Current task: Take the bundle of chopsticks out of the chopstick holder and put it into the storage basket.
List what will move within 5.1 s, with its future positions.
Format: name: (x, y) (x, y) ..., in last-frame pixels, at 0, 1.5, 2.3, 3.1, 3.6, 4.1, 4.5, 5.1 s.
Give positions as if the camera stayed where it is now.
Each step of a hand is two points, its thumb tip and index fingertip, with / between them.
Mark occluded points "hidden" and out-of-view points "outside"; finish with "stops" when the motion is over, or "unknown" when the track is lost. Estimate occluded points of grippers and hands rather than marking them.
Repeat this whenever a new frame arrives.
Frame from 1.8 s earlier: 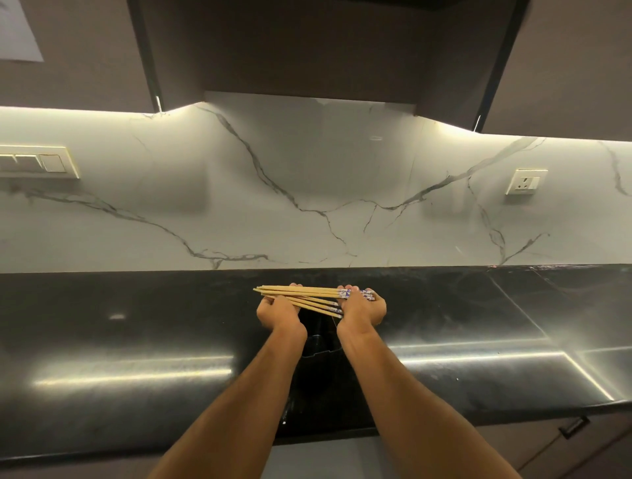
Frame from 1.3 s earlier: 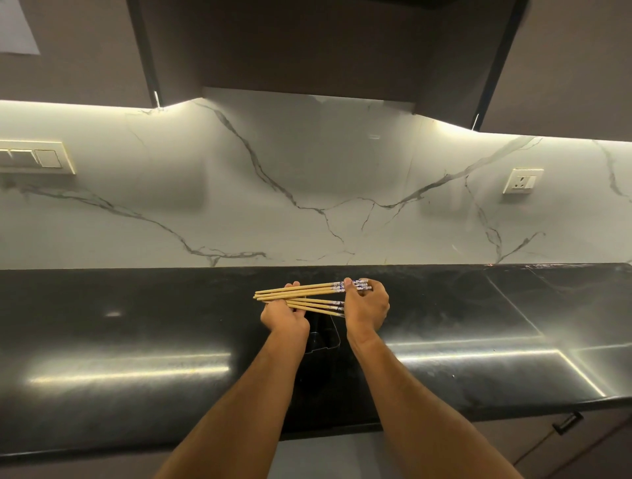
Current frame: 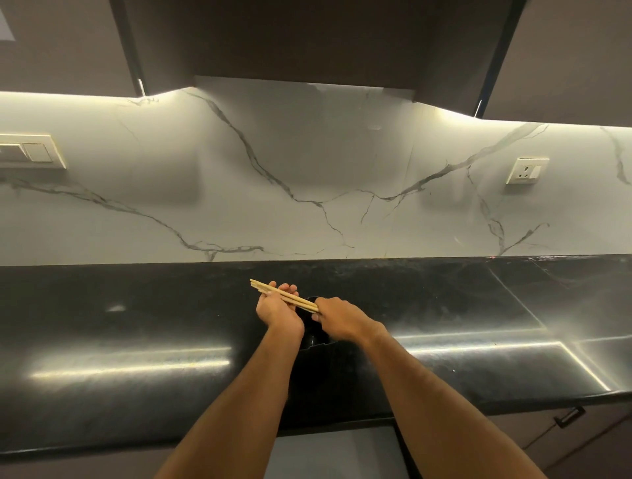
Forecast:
bundle of wooden chopsticks with blue patterned ends: (294, 299) (310, 321) (318, 326) (310, 398) (313, 436) (311, 447) outside outside
left hand: (273, 295)/(279, 285) (324, 326)/(324, 319) (336, 333)/(339, 324) (314, 412)/(320, 393) (318, 449)/(324, 430) (321, 473)/(331, 437) outside outside
right hand: (314, 315)/(318, 317) (366, 279)/(351, 295) (356, 338)/(353, 334) (351, 402)/(358, 393) (365, 441)/(370, 434) (352, 472)/(344, 449) outside outside

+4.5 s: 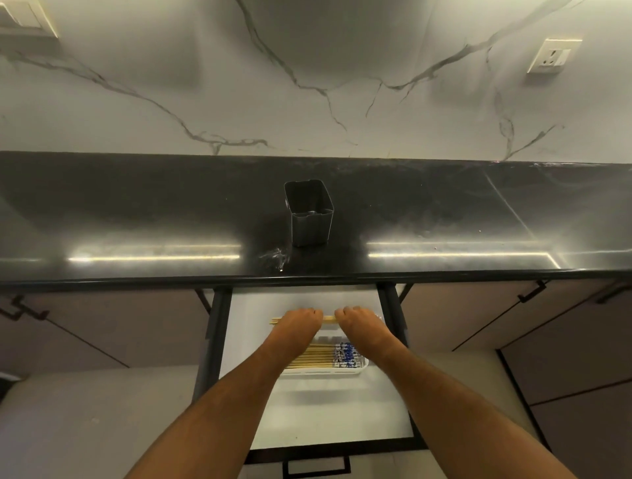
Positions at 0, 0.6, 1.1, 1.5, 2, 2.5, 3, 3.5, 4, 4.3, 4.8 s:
bundle of wooden chopsticks with blue patterned ends: (321, 319) (318, 346) (319, 352) (319, 353) (319, 355) hidden hidden hidden hidden hidden hidden
left hand: (314, 330)/(318, 318) (300, 353)/(311, 338) (299, 358)/(308, 342) (299, 353)/(307, 337) (301, 352)/(305, 332) (267, 336)/(272, 339) (271, 337)/(276, 342) (271, 338)/(277, 344) (277, 337)/(277, 340) (291, 338)/(273, 325) (304, 363)/(289, 337)
right hand: (343, 329)/(340, 320) (339, 352)/(333, 343) (337, 354)/(333, 350) (335, 355)/(334, 347) (339, 349)/(338, 340) (375, 329)/(366, 339) (368, 328)/(360, 338) (369, 327)/(362, 339) (364, 327)/(360, 338) (345, 330)/(357, 317) (337, 352)/(348, 325)

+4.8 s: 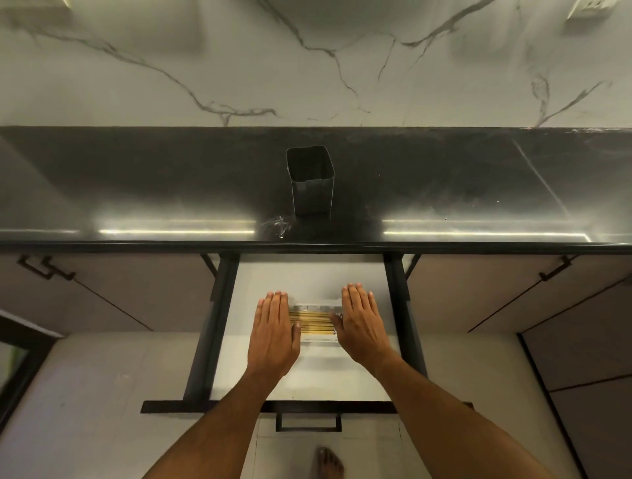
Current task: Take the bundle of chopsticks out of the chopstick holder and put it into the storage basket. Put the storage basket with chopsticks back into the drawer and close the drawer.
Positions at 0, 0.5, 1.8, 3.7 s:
kitchen drawer with white interior and black handle: (309, 336) (309, 336) (310, 317) (312, 269)
left hand: (298, 324)/(285, 299) (279, 418)/(268, 381) (294, 413)/(303, 381) (297, 286)/(303, 265)
right hand: (331, 315)/(345, 290) (318, 406)/(336, 369) (321, 395)/(317, 384) (321, 286)/(317, 273)

